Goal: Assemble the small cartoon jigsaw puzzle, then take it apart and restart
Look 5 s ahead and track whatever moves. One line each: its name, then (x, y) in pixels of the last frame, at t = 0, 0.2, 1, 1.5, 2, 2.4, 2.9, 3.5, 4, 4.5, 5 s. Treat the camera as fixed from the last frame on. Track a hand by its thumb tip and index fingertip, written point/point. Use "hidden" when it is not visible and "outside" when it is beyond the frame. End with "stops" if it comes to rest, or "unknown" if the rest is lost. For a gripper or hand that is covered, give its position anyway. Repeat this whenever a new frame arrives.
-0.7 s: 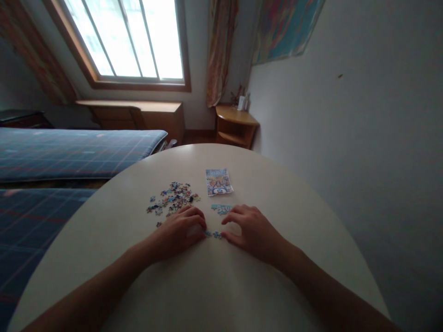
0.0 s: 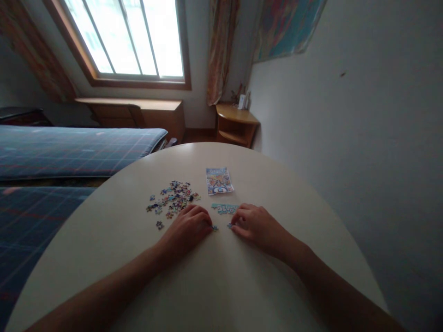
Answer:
small blue-grey puzzle piece: (230, 226) (230, 227) (242, 224) (243, 225) (239, 224) (238, 223) (234, 218) (233, 217) (233, 216) hidden hidden
small blue-green puzzle piece: (215, 229) (216, 229) (224, 226) (228, 223) (227, 222) (227, 225) stops
left hand: (211, 228)/(211, 227) (213, 228)/(212, 227) (218, 248)/(229, 230) (218, 254)/(229, 232) (218, 250)/(229, 228) (216, 250)/(229, 229) (216, 245)/(224, 217) unknown
right hand: (235, 227)/(233, 227) (235, 227)/(233, 227) (247, 227)/(246, 226) (251, 228)/(247, 224) (246, 224)/(243, 224) (245, 225)/(243, 224) (238, 220)/(238, 217) (237, 218)/(237, 218) (237, 222)/(233, 220) (234, 225)/(231, 222) (229, 229)/(224, 228)

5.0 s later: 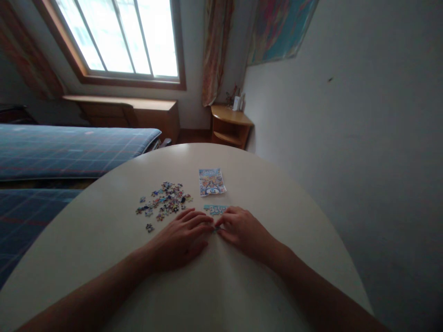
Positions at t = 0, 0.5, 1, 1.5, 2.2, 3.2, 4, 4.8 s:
small blue-green puzzle piece: (215, 227) (216, 224) (217, 216) (216, 215) (215, 215) (214, 215) (215, 215) hidden
left hand: (204, 241)/(217, 232) (203, 239)/(215, 228) (204, 242)/(216, 219) unknown
right hand: (220, 230)/(216, 229) (220, 227)/(219, 224) (220, 218)/(220, 215) (219, 216)/(218, 213) (216, 218)/(215, 215) (216, 217)/(215, 213) (219, 218)/(215, 214) (226, 221)/(218, 209)

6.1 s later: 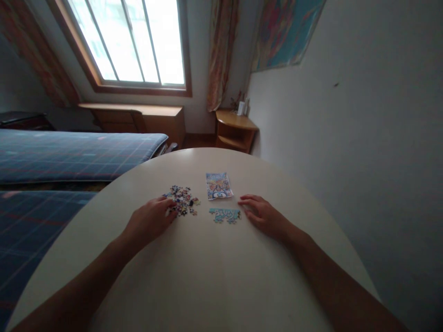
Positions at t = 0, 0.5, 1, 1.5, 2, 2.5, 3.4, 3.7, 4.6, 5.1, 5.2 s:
small multicolored puzzle piece: hidden hidden hidden hidden hidden (164, 216) (175, 218) (203, 223) (239, 206) (240, 218) (239, 219)
left hand: (175, 210)/(175, 208) (171, 205)/(173, 205) (183, 211)/(184, 207) (174, 213)/(177, 207) (165, 215)/(166, 212) (162, 224)/(162, 219) (171, 219)/(172, 218) (200, 222)/(202, 226) (216, 252)/(224, 226) stops
right hand: (248, 212)/(238, 205) (248, 212)/(238, 204) (248, 212)/(237, 205) (248, 212)/(237, 204) (247, 212)/(238, 204) (247, 211)/(238, 204) (247, 211)/(238, 204) (236, 215)/(231, 210) (240, 206)/(237, 205) (241, 217)/(239, 219) (240, 219)/(238, 219)

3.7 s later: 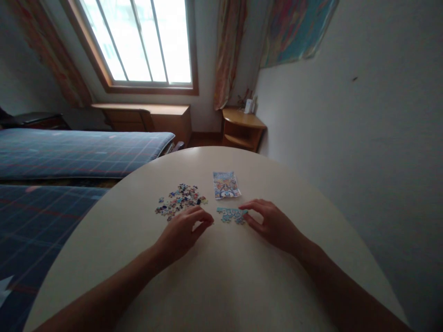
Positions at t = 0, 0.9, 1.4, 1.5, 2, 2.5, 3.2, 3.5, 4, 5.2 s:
small multicolored puzzle piece: (211, 222) (248, 207) (248, 219) (247, 220) stops
left hand: (208, 221)/(209, 226) (224, 252)/(232, 226) (223, 252)/(231, 228) (223, 252)/(231, 228) (223, 253)/(232, 229) (223, 252)/(232, 229) (222, 249)/(231, 229) (195, 210)/(197, 210) (174, 197)/(173, 198) (175, 194)/(176, 190)
right hand: (244, 216)/(239, 210) (249, 207)/(246, 205) (249, 218)/(247, 220) (248, 220)/(246, 220) (247, 220)/(244, 219) (249, 219)/(247, 220) (245, 217)/(245, 208) (251, 207)/(248, 202) stops

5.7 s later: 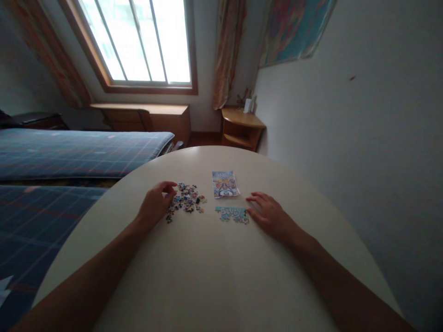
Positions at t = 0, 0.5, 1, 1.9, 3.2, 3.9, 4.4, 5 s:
small blue patterned puzzle piece: (174, 190) (218, 228) (232, 222) (231, 218) (232, 219) hidden hidden hidden
left hand: (176, 192)/(176, 185) (217, 227)/(214, 216) (217, 234)/(223, 219) (221, 244)/(229, 221) (212, 227)/(218, 211) (183, 198)/(182, 191) (172, 193)/(175, 189) (158, 195)/(158, 194)
right hand: (250, 208)/(247, 201) (223, 238)/(220, 221) (230, 229)/(231, 219) (233, 223)/(232, 215) (240, 219)/(234, 213) (236, 226)/(227, 220) (238, 223)/(228, 215) (237, 224)/(229, 213)

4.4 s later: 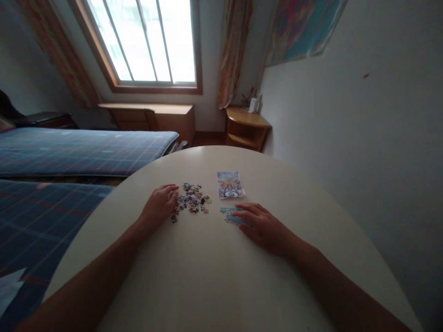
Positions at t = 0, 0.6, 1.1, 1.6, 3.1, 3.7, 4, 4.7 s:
left hand: (177, 193)/(180, 189) (163, 194)/(162, 194) (186, 194)/(190, 186) (189, 195)/(191, 186) (174, 186)/(173, 186) (165, 189)/(165, 188) (179, 197)/(180, 195) (161, 196)/(160, 198)

